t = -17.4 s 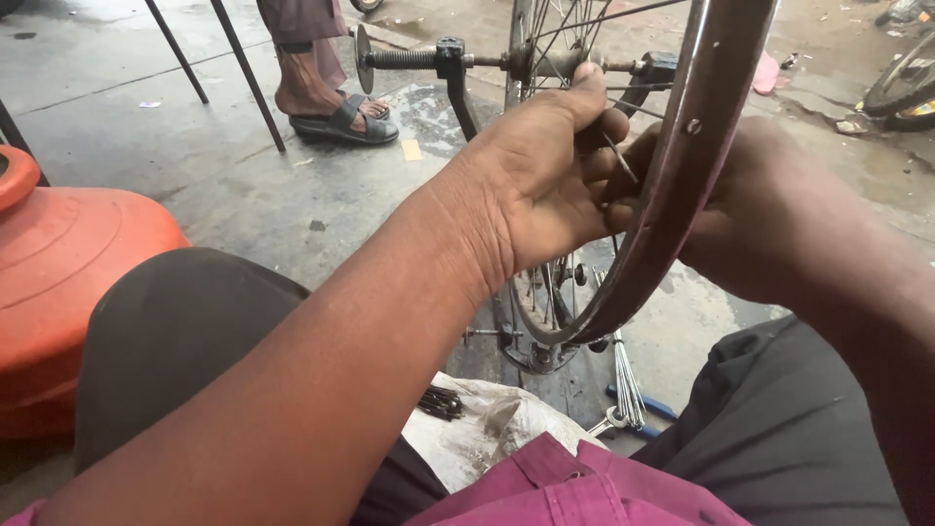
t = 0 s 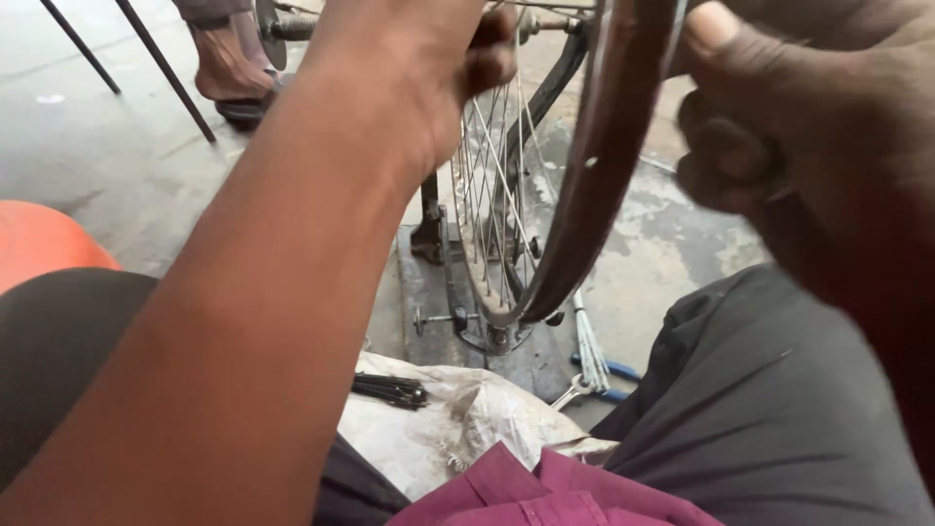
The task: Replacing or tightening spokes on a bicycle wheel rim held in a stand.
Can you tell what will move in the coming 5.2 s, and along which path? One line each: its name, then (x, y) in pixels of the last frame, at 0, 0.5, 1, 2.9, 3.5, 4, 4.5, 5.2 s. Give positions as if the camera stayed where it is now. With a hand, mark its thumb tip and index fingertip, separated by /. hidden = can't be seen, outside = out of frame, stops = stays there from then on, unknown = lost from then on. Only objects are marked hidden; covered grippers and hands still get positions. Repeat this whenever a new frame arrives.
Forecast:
bicycle wheel with rusty brown rim: (555, 146) (711, 151) (664, 138) (489, 191) (493, 221) stops
bundle of black spokes tied with red cloth: (386, 389) (386, 389) (386, 389) (386, 389) (386, 389) (295, 387) (330, 418) (346, 419)
right hand: (709, 11)/(656, 31) (581, 244)/(569, 240) (533, 275)/(504, 328) unknown

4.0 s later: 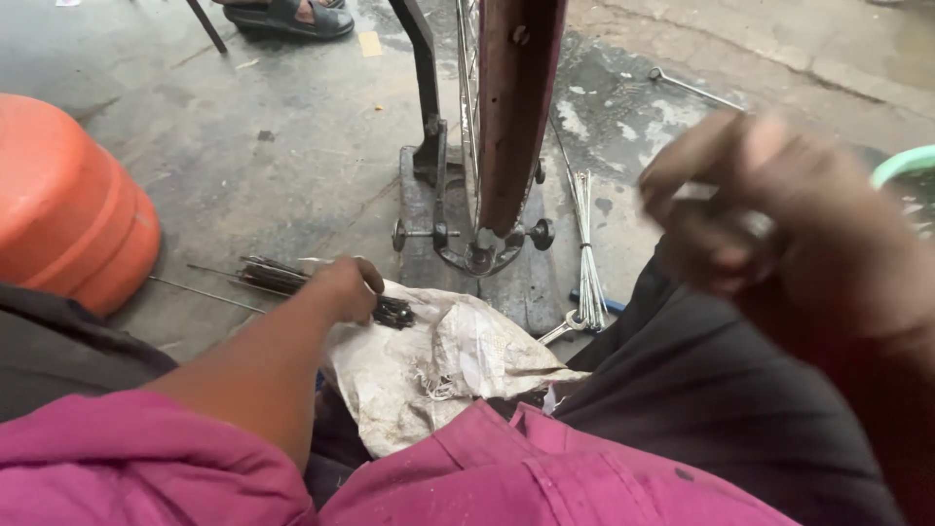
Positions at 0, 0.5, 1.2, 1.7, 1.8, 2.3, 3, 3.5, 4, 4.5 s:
bundle of black spokes tied with red cloth: (321, 291) (348, 321) (364, 326) (365, 335) (376, 332) (386, 328) (388, 333) (372, 329) (393, 303) (391, 308)
left hand: (368, 317)/(375, 293) (398, 330)/(411, 311) (406, 339)/(411, 317) (414, 329)/(412, 315) (414, 316)/(410, 307) (444, 301)/(449, 290) (447, 307)/(452, 298) (390, 311)/(408, 290) (398, 323)/(407, 290) (384, 294)/(407, 265)
right hand: (742, 156)/(672, 208) (410, 339)/(409, 329) (422, 327)/(446, 325) (437, 322)/(446, 324) (453, 325)/(453, 322) (465, 286)/(471, 318) (453, 293)/(468, 325) (461, 321)/(465, 331) (460, 315)/(467, 323) (451, 327)/(460, 338)

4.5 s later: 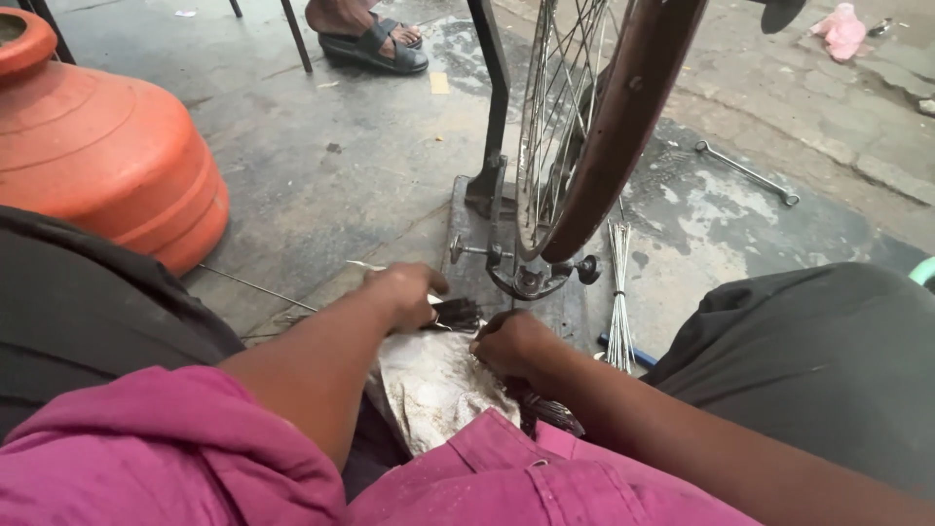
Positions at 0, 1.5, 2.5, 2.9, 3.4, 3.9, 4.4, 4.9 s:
bundle of silver spokes: (619, 297) (619, 297) (658, 276) (654, 289) (660, 284) (632, 297) (618, 296) (612, 297)
bundle of black spokes tied with red cloth: (431, 316) (412, 283) stops
single shiny silver spoke: hidden hidden hidden hidden hidden (742, 214) (730, 229) (734, 240)
dirty white sack: (441, 383) (466, 389) (454, 302) stops
left hand: (419, 307)/(442, 284) (322, 107)/(317, 109) outside (712, 249)/(688, 213) (727, 237)/(699, 194) (713, 218)/(687, 262) (711, 234)/(677, 260) (710, 247)/(673, 266)
right hand: (477, 347)/(483, 359) (584, 401)/(581, 396) (648, 254)/(644, 279) (695, 320)/(693, 314) (762, 173)/(769, 156) (783, 154)/(788, 174) (788, 149)/(765, 190) (798, 205)/(786, 225)

